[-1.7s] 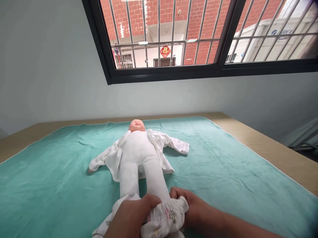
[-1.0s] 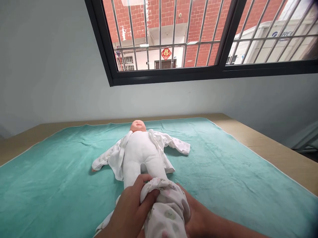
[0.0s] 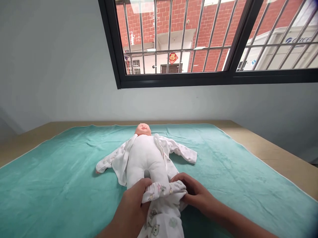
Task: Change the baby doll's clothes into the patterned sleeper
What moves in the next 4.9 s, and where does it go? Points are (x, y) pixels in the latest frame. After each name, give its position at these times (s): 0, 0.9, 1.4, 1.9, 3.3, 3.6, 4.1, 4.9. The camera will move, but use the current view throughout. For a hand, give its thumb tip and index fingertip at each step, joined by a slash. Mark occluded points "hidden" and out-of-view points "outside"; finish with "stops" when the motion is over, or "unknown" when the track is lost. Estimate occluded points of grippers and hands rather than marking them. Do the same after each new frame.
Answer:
white patterned baby pants: (163, 210) (159, 188) (150, 177) (142, 183) (135, 211) (139, 208) (137, 207) (140, 232)
left hand: (152, 191)/(155, 188) (148, 175)/(141, 183) unknown
right hand: (180, 198)/(173, 186) (174, 172)/(172, 170) (148, 187)/(149, 179) (148, 195)/(143, 182) (138, 207)/(132, 193) (143, 172)/(132, 177) (142, 184)/(131, 182) (133, 202)/(133, 209)

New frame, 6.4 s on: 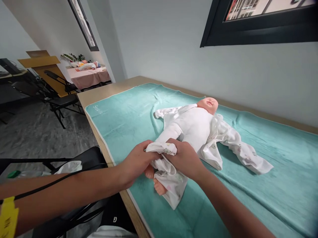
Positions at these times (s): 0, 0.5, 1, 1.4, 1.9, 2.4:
white patterned baby pants: (168, 171) (163, 165) (156, 164) (157, 166) (154, 166) (157, 168)
left hand: (164, 154)/(163, 155) (161, 152)/(162, 148) (156, 153)/(156, 150) (154, 153)/(151, 151) (151, 160)/(147, 149) (153, 152)/(153, 147)
right hand: (164, 151)/(167, 155) (161, 159)/(159, 153) (158, 158)/(159, 151) (156, 157)/(158, 153) (163, 157)/(163, 149) (156, 174)/(156, 157)

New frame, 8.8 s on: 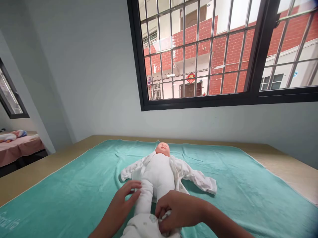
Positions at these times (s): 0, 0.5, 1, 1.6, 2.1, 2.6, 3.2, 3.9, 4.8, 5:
white patterned baby pants: (145, 227) (166, 209) (165, 202) (164, 199) (165, 202) (156, 194) (160, 185) (161, 180) (162, 183) (161, 182)
left hand: (139, 188)/(142, 188) (161, 194)/(162, 199) (155, 193)/(157, 192) (150, 186)/(148, 191) (154, 205)/(156, 200) (148, 177)/(153, 177) (152, 170)/(155, 164) (150, 163)/(151, 166) (147, 166)/(148, 157) (147, 167)/(149, 157)
right hand: (163, 232)/(155, 223) (174, 185)/(168, 181) (171, 187)/(165, 169) (174, 180)/(176, 180) (174, 200)/(167, 190) (168, 199)/(163, 187) (176, 183)/(167, 177) (171, 166)/(169, 160) (177, 172)/(168, 162) (176, 173)/(168, 154)

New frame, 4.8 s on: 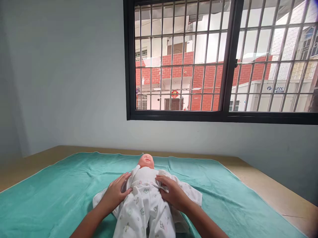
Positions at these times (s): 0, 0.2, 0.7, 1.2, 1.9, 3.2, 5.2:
white patterned baby pants: (146, 210) (145, 210) (144, 208) (143, 211) (142, 216) (142, 211) (149, 212)
left hand: (128, 189)/(131, 175) (128, 190)/(132, 176) (127, 183)/(130, 183) (128, 183)/(130, 181) (131, 182)/(132, 188) (129, 198)/(132, 196) (133, 198)/(132, 194)
right hand: (164, 193)/(154, 181) (163, 195)/(154, 171) (159, 181)/(153, 170) (156, 178)/(155, 172) (150, 182)/(152, 182) (159, 198)/(159, 203) (163, 189)/(165, 189)

